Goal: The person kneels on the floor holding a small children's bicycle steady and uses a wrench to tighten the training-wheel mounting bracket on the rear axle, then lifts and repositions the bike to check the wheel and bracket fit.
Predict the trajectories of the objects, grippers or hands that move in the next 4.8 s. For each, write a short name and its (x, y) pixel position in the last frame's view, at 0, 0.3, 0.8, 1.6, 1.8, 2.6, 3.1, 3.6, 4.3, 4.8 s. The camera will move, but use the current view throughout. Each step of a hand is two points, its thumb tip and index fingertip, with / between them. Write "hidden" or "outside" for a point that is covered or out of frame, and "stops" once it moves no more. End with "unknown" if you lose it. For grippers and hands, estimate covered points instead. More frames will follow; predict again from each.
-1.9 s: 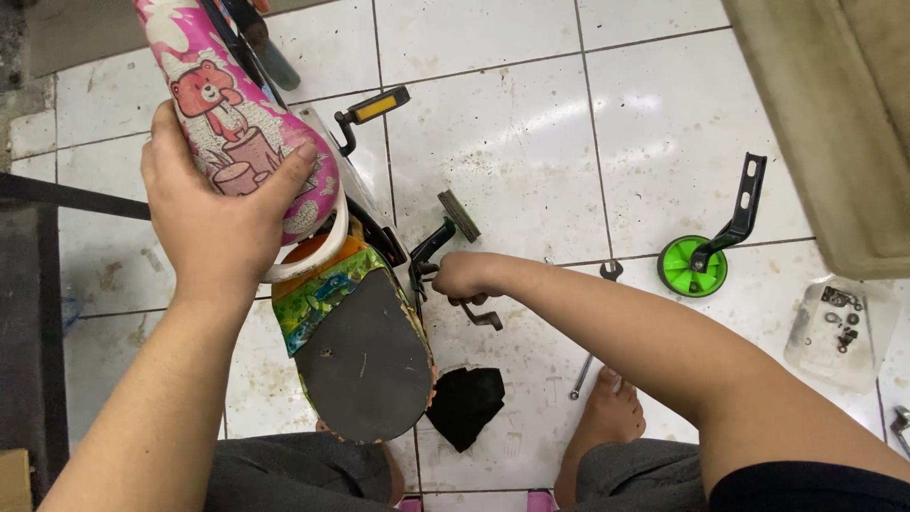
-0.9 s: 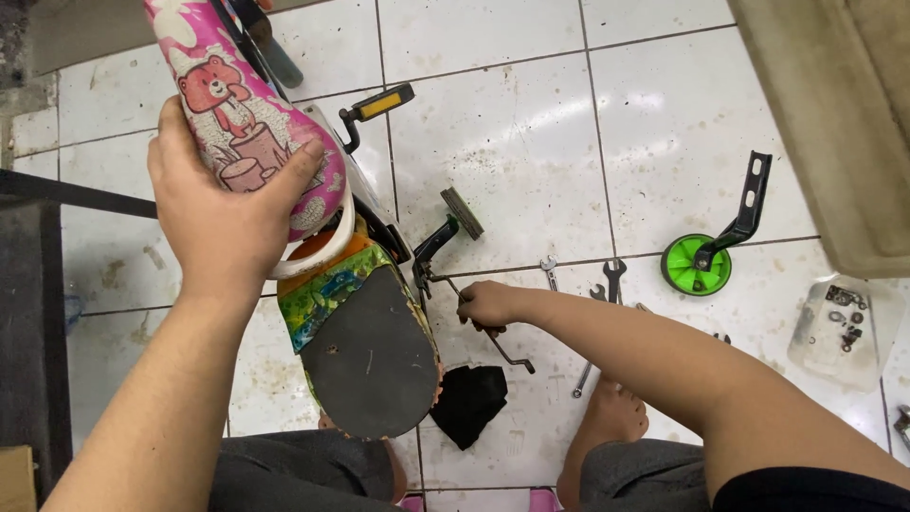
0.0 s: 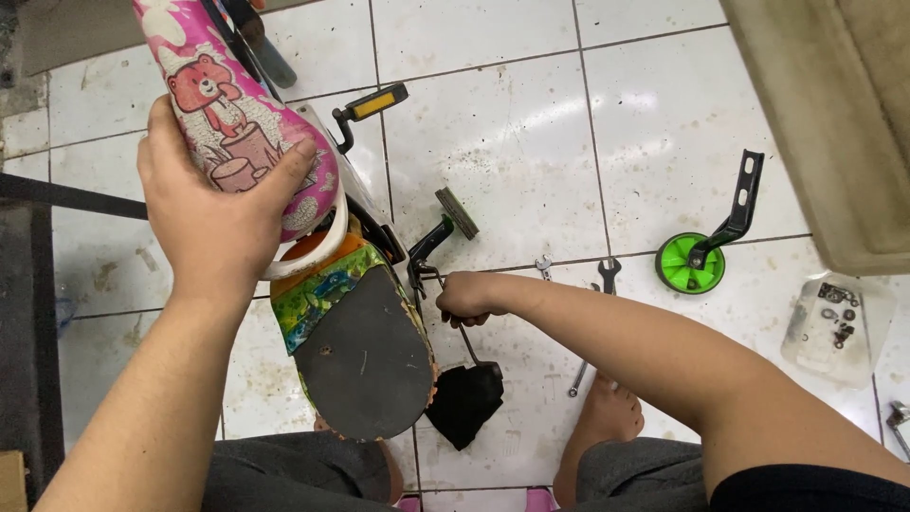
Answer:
long offset ring wrench: (456, 319) (458, 307) (495, 317) (523, 299) (523, 299) (523, 299) (523, 299) (523, 299) (466, 280) (461, 294)
small metal socket: hidden hidden hidden (708, 391) (706, 382) (700, 350) (598, 299) (543, 309) stops
left hand: (299, 149)/(179, 94) (293, 151)/(172, 98) (293, 145)/(172, 93) (273, 118)/(259, 133) (274, 121)/(263, 122) (269, 122)/(246, 137) (289, 132)/(177, 110) (291, 134)/(165, 95) (294, 143)/(179, 91) (298, 145)/(180, 92)
right hand: (449, 306)/(451, 325) (445, 308)/(451, 312) (489, 310)/(495, 325) (697, 361)/(717, 337) (684, 402)/(725, 377) (710, 349)/(715, 337) (610, 298)/(607, 282) (545, 264)/(540, 255) (454, 259)/(444, 249) (433, 264)/(428, 267)

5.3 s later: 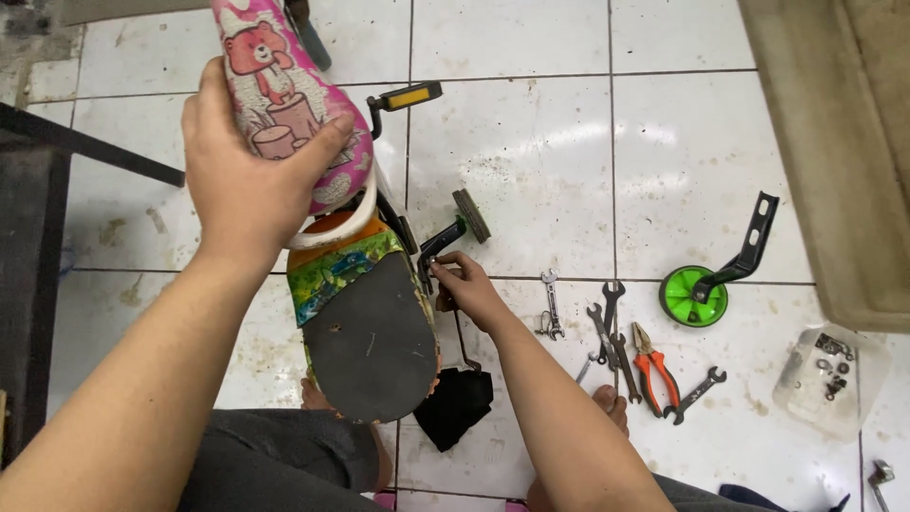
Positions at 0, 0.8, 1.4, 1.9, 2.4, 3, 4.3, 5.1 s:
small children's bicycle with pink saddle: (338, 210) (329, 227) (319, 233) (309, 238) (313, 233) (278, 239) (301, 213) (307, 211)
long offset ring wrench: (456, 321) hidden hidden (474, 377) (494, 383) hidden (440, 314) (448, 322)
left hand: (339, 125)/(228, 57) (344, 130)/(222, 71) (334, 125)/(205, 67) (318, 115)/(191, 62) (322, 113)/(194, 59) (286, 136)/(156, 83) (302, 127)/(201, 67) (307, 127)/(214, 65)
right hand: (437, 266)/(434, 269) (440, 269)/(442, 271) (417, 281)/(423, 281) (451, 310)/(455, 307) (415, 302)/(421, 299) (409, 280)/(412, 277) (416, 276)/(412, 266) (424, 267)/(416, 265)

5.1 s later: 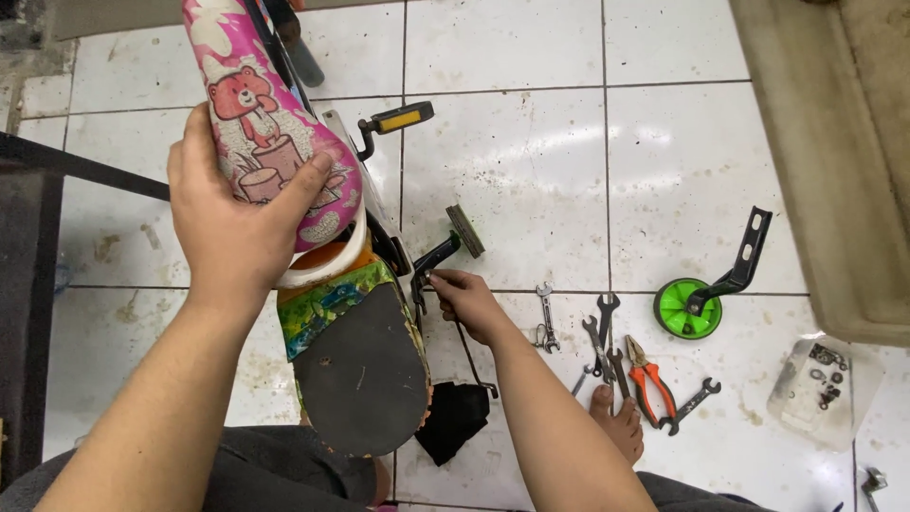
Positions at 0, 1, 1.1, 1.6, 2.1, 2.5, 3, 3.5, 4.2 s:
right hand: (435, 281)/(426, 277) (437, 277)/(429, 279) (433, 278)/(428, 281) (429, 281)/(425, 281) (430, 298)/(424, 275) (436, 294)/(425, 278) (460, 294)/(444, 278) (431, 280)/(426, 291) (429, 276)/(428, 297)

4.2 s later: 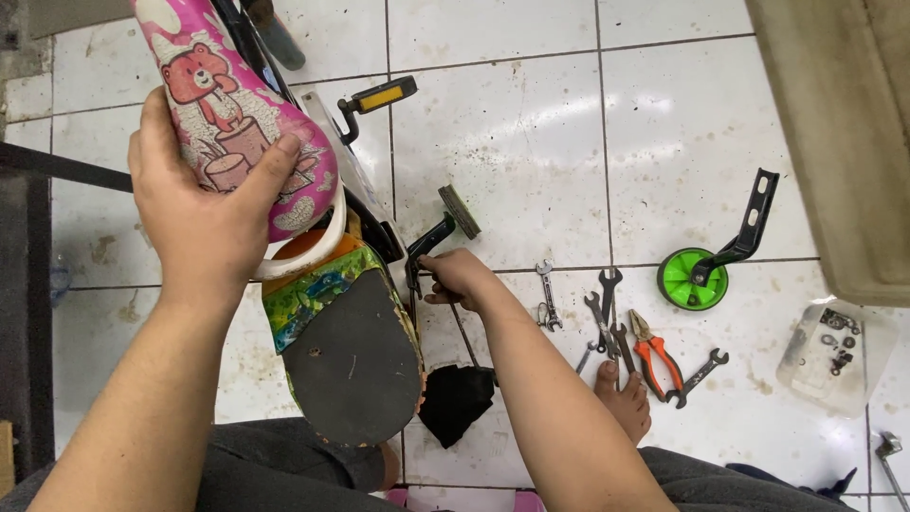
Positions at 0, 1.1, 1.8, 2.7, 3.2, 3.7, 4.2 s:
long offset ring wrench: (459, 327) (455, 311) (460, 321) (459, 304) (462, 318) (458, 324) (444, 312)
right hand: (424, 258)/(425, 279) (426, 274)/(423, 266) (427, 268)/(424, 273) (438, 264)/(436, 255) (426, 263)/(429, 269) (418, 267)/(424, 271) (428, 284)/(424, 267)

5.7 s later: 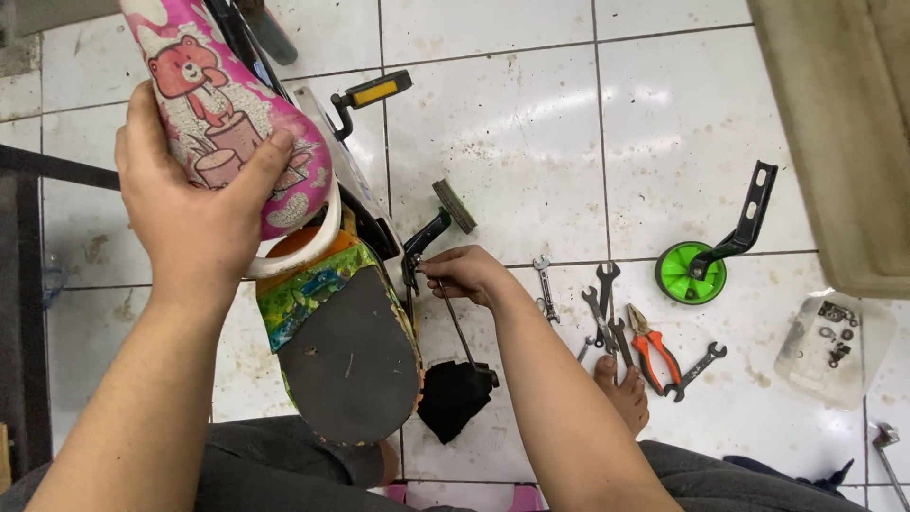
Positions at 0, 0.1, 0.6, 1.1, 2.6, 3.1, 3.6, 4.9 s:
long offset ring wrench: (456, 324) (453, 317) (466, 304) (467, 305) (449, 302) (464, 301) (457, 311) (456, 310)
left hand: (278, 139)/(162, 80) (277, 137)/(161, 79) (282, 137)/(165, 78) (294, 141)/(172, 84) (291, 132)/(168, 76) (285, 126)/(165, 73) (287, 125)/(168, 71) (281, 120)/(167, 68)
right hand: (425, 270)/(425, 271) (427, 276)/(425, 269) (435, 267)/(435, 262) (433, 270)/(432, 266) (427, 265)/(423, 256) (449, 254)/(442, 249) (428, 259)/(426, 262) (432, 265)/(427, 262)

